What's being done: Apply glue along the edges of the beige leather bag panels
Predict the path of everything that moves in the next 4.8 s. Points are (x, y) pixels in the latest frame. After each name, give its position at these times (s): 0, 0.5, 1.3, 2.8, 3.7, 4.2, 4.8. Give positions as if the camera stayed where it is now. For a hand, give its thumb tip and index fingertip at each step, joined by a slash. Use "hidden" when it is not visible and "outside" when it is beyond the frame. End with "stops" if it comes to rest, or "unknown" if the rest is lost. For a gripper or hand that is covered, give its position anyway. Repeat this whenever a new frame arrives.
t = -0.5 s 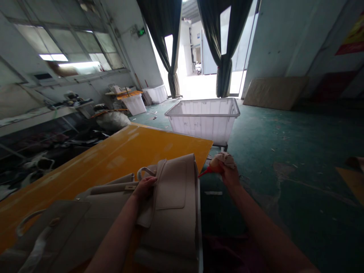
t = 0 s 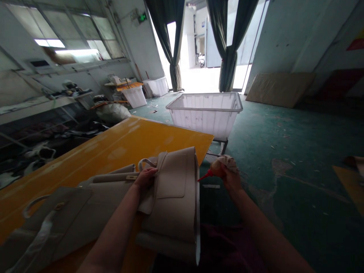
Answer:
beige leather bag: hidden hidden (170, 194) (164, 194) (153, 187) (156, 186) (157, 188)
glue bottle with red nozzle: (220, 167) (222, 178) (225, 207) (252, 203) (227, 179) (217, 169) (221, 178)
right hand: (221, 164)/(225, 160) (224, 176)/(227, 170) (227, 205)/(229, 196) (255, 197)/(255, 197) unknown

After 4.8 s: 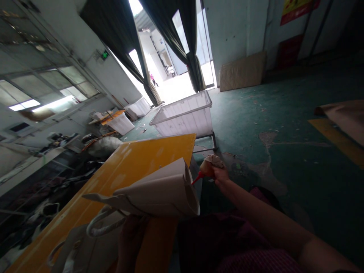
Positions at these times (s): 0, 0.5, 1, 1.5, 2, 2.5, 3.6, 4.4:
glue bottle with red nozzle: (209, 166) (211, 169) (213, 169) (212, 170) (213, 173) (213, 175) (214, 169) (212, 173)

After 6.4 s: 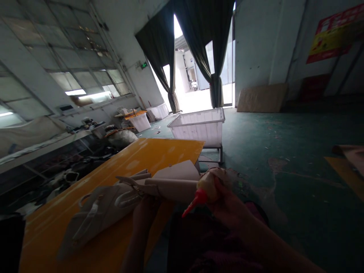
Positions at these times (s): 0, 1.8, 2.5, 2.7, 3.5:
beige leather bag: (165, 186) (167, 191) (167, 187) (169, 189) (171, 189)
glue bottle with red nozzle: (209, 187) (220, 190) (221, 169) (217, 166) (217, 176)
left hand: (160, 198)/(159, 200) (155, 170)/(155, 171) (158, 162)/(160, 164) (158, 162)/(159, 165) (158, 166)/(159, 168)
right hand: (209, 178)/(205, 180) (225, 182)/(221, 185) (221, 165)/(224, 166) (216, 163)/(221, 164) (216, 172)/(222, 173)

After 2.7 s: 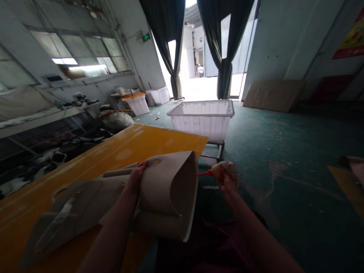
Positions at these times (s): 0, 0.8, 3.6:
beige leather bag: (162, 195) (165, 194) (171, 175)
glue bottle with red nozzle: (221, 171) (219, 182) (222, 181)
left hand: (151, 160)/(152, 163) (151, 165)/(152, 166) (156, 170)/(158, 169)
right hand: (221, 167)/(226, 168) (219, 179)/(225, 179) (223, 177)/(227, 179)

